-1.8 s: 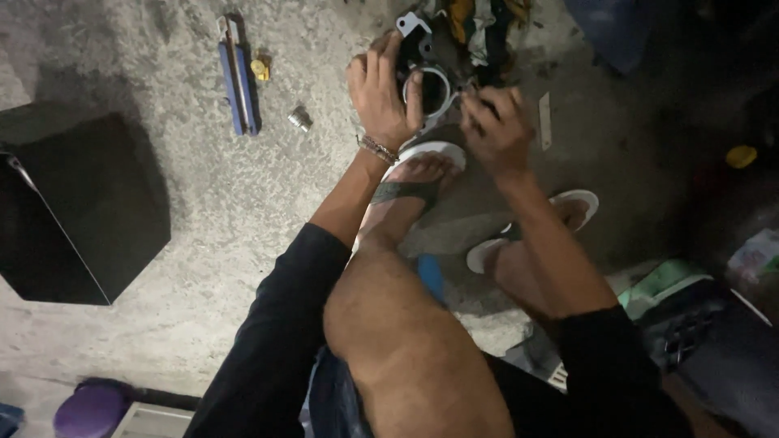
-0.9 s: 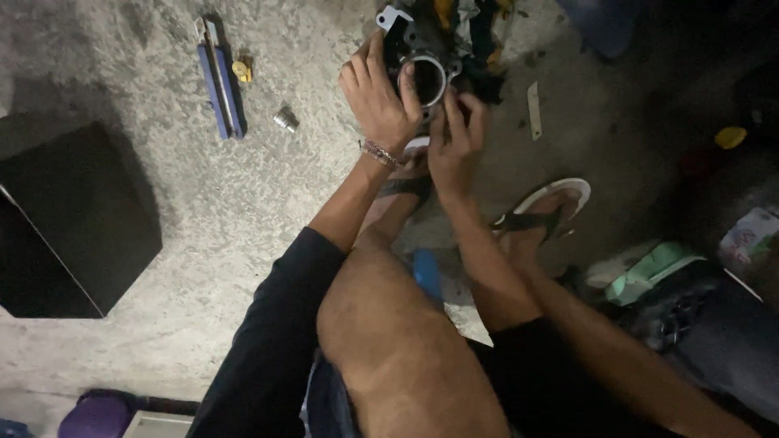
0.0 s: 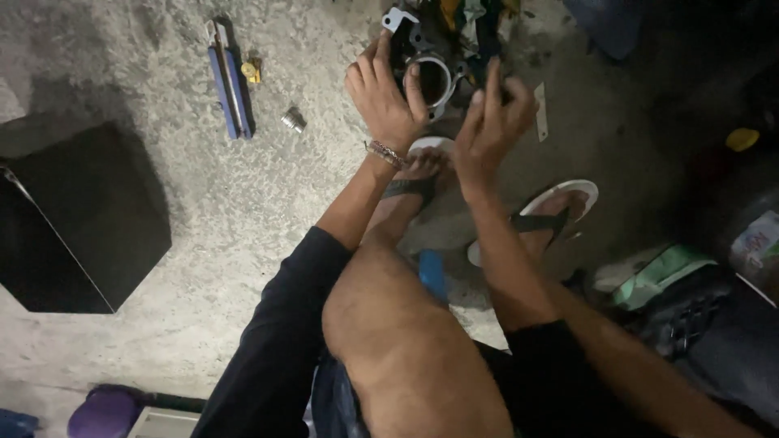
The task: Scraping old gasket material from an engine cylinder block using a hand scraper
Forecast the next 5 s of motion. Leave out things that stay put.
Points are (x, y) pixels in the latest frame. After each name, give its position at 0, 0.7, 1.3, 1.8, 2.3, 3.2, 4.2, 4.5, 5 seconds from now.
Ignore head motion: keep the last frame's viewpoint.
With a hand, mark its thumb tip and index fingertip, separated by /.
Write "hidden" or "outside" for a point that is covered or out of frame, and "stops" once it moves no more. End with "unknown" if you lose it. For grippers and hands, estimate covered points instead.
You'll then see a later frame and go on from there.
small gray piece of sandpaper: hidden hidden hidden hidden (513, 43) hidden (485, 59) (470, 38) (472, 52)
right hand: (473, 93)/(485, 65) (447, 113)/(456, 75) (463, 105)/(477, 77) (449, 111)/(456, 72) (490, 84)/(500, 61) (453, 79)/(462, 83) (495, 39)/(503, 51) (475, 45)/(483, 57) (481, 42)/(488, 50)

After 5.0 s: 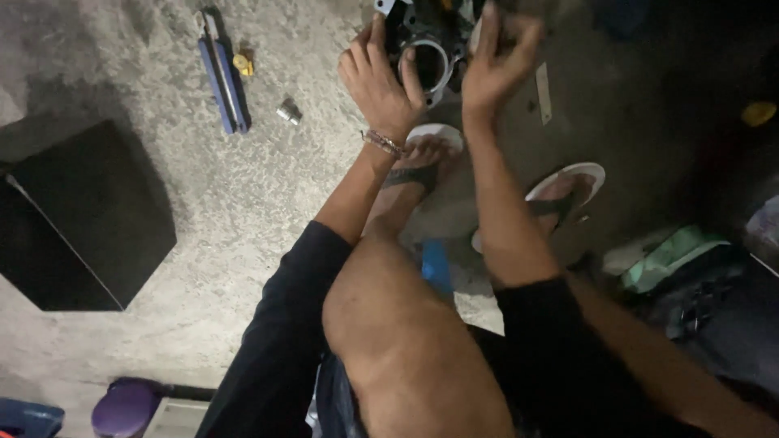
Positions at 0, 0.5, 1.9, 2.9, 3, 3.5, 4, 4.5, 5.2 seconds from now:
flat metal scraper blade: (544, 94) hidden (470, 86) (462, 84) stops
small gray piece of sandpaper: (476, 36) (543, 42) (564, 65) stops
left hand: (412, 51)/(382, 15) (411, 50)/(380, 14) (450, 102)/(422, 26) (458, 96)/(420, 38) (458, 95)/(420, 40) (456, 88)/(421, 41) (458, 89)/(421, 41) (458, 94)/(419, 41) (452, 88)/(420, 44)
right hand: (485, 27)/(493, 34) (553, 30)/(552, 26) (463, 103)/(466, 100) (462, 97)/(457, 88) (460, 94)/(459, 89) (457, 95)/(466, 93) (461, 92)/(464, 94) (459, 101)/(462, 90) (449, 98)/(457, 90)

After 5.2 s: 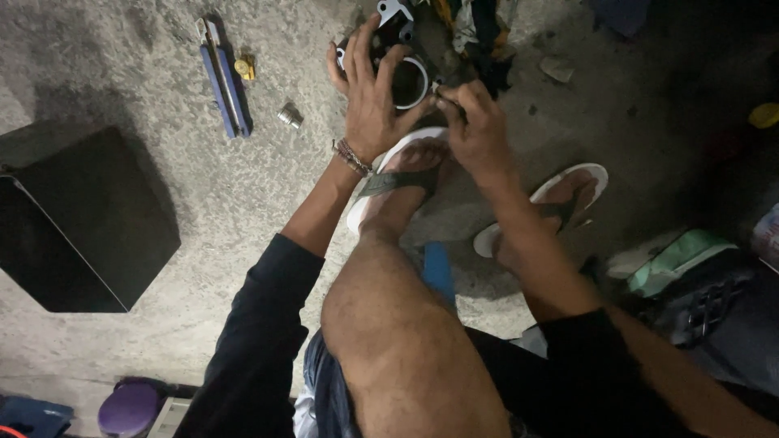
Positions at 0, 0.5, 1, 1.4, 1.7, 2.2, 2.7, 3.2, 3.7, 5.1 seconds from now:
flat metal scraper blade: (439, 94) (440, 94) (452, 96) (446, 93) (445, 93) (445, 88) (444, 88) (444, 87) (441, 87) (474, 82)
right hand: (440, 105)/(447, 96) (441, 105)/(442, 90) (451, 102)/(458, 84) (446, 102)/(451, 91) (445, 100)/(452, 95) (447, 94)/(454, 91) (445, 91)/(452, 88) (449, 91)/(453, 87) (446, 91)/(452, 88) (474, 85)/(475, 82)

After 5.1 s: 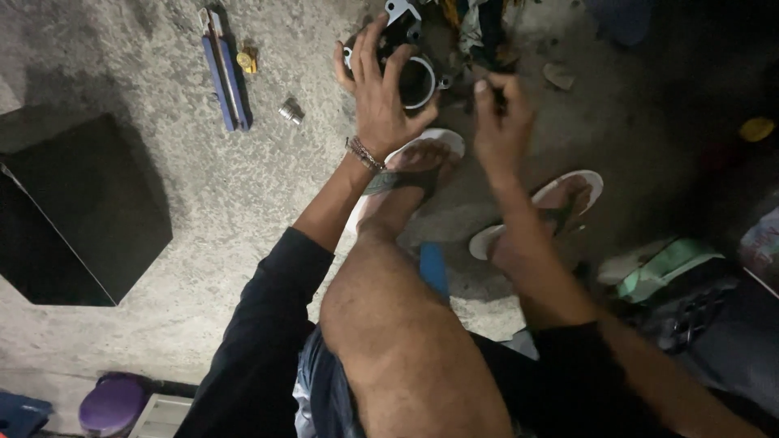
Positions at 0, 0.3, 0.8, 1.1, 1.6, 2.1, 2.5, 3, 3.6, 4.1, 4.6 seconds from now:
flat metal scraper blade: (480, 85) (449, 102) (441, 113) (441, 114) (438, 116) (440, 115) (439, 118) (434, 116) (441, 123) (444, 127) (444, 103)
right hand: (480, 88)/(481, 85) (447, 111)/(457, 92) (437, 108)/(445, 103) (439, 108)/(445, 101) (439, 107)/(443, 99) (441, 107)/(449, 100) (438, 110)/(446, 101) (436, 106)/(442, 102) (443, 114)/(457, 96) (455, 117)/(462, 106) (440, 117)/(448, 104)

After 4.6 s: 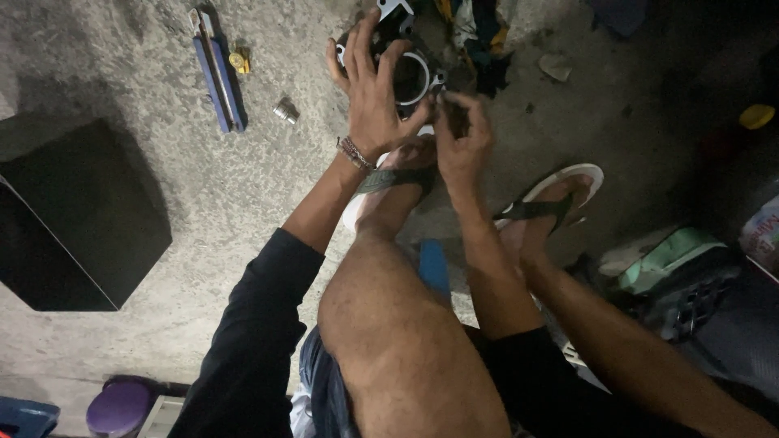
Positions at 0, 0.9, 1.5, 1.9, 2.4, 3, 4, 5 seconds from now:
flat metal scraper blade: (438, 97) (438, 97) (436, 96) (438, 93) (463, 90) (454, 92) (450, 93) (446, 94)
left hand: (436, 94)/(410, 45) (437, 93)/(410, 45) (438, 94)/(410, 46) (444, 93)/(411, 45) (444, 86)/(408, 48) (443, 95)/(408, 46) (444, 94)/(405, 44) (452, 93)/(404, 44)
right hand: (435, 112)/(443, 98) (431, 108)/(441, 97) (430, 109)/(437, 102) (432, 109)/(439, 103) (463, 98)/(471, 88) (452, 110)/(460, 76) (448, 98)/(449, 101) (447, 91)/(441, 97)

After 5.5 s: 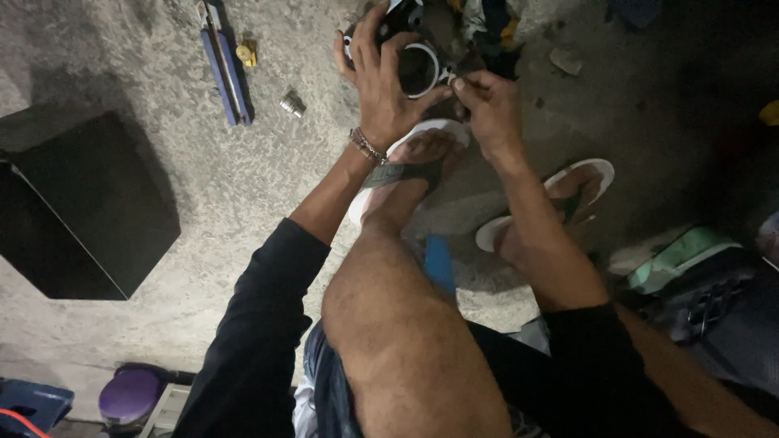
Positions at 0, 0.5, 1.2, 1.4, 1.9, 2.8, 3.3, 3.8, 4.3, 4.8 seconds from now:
flat metal scraper blade: (455, 85) (456, 88) (455, 85) (460, 85) (474, 66) (456, 84) (453, 101) stops
left hand: (462, 87)/(415, 39) (461, 92)/(415, 40) (464, 89)/(415, 39) (462, 82)/(414, 39) (442, 87)/(417, 42) (447, 89)/(418, 41) (454, 108)/(420, 42) (454, 105)/(421, 42) (453, 96)/(419, 42) (447, 91)/(419, 41)
right hand: (454, 87)/(451, 92) (460, 92)/(456, 96) (456, 89)/(452, 91) (459, 85)/(454, 85) (487, 74)/(483, 67) (460, 91)/(459, 84) (452, 113)/(455, 106) (447, 114)/(454, 109) (447, 107)/(457, 108) (450, 107)/(457, 104)

